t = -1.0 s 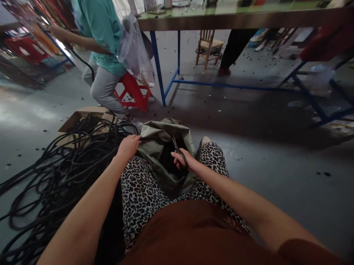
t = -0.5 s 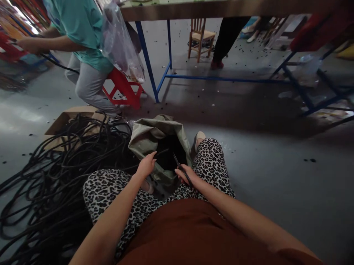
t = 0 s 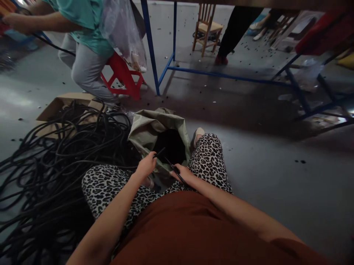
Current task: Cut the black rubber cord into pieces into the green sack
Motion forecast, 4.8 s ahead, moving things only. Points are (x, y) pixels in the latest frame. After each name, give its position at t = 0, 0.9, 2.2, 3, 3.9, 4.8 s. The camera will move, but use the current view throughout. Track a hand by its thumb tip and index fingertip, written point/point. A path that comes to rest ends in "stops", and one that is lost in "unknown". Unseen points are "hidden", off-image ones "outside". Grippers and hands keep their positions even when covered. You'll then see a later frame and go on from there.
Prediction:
black-handled scissors: (174, 169) (174, 165) (175, 165) (175, 161) (175, 163) (172, 162)
long black rubber cord: (157, 154) (162, 157) (166, 158) (165, 156) (162, 158) (162, 157)
left hand: (156, 158)/(156, 154) (161, 160)/(162, 156) (164, 160)/(165, 157) (164, 159)/(164, 155) (160, 161)/(159, 158) (160, 159)/(161, 156)
right hand: (171, 173)/(172, 168) (170, 170)/(174, 166) (170, 167)/(175, 165) (169, 162)/(175, 165) stops

